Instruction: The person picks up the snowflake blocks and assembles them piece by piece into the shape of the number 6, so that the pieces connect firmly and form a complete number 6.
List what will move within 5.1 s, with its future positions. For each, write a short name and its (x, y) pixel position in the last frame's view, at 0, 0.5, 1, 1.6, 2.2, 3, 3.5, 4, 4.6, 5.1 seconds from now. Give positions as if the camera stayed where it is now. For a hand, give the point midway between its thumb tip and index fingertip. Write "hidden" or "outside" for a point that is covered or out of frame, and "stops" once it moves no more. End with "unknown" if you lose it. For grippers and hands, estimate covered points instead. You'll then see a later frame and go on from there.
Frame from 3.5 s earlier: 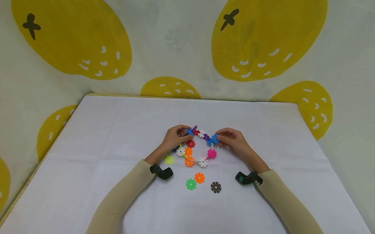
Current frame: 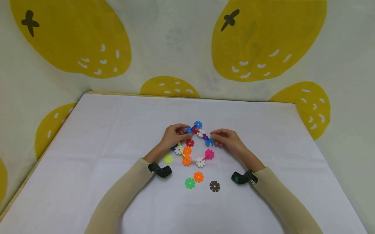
brown snowflake block: (215, 186) (215, 186) (215, 186) (213, 185) (215, 183) (215, 151) (214, 135) (207, 131) (201, 128) (198, 127)
right hand: (216, 135) (219, 154) (221, 180) (218, 186) (219, 182) (221, 151) (219, 134) (213, 129) (208, 127) (204, 127)

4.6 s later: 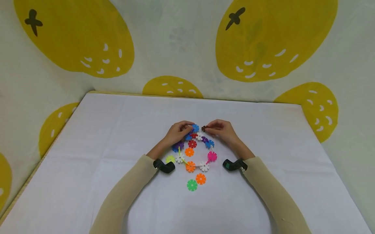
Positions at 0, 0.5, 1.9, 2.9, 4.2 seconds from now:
brown snowflake block: (204, 129) (200, 128) (199, 126) (196, 123) (197, 124)
right hand: (211, 128) (207, 128) (211, 131) (218, 152) (208, 181)

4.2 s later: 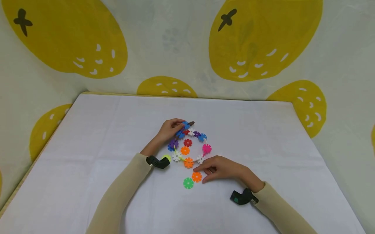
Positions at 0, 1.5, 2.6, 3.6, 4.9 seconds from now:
orange snowflake block: (197, 177) (206, 173) (209, 137) (200, 125) (197, 125)
right hand: (204, 179) (211, 171) (212, 135) (205, 122) (203, 123)

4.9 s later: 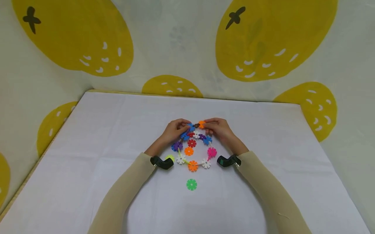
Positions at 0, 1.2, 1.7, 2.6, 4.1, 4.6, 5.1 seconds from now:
orange snowflake block: (189, 151) (189, 151) (189, 151) (189, 151) (207, 127) (205, 128) (204, 127)
right hand: (207, 123) (210, 128) (200, 139) (192, 152) (212, 126) (211, 128) (210, 128)

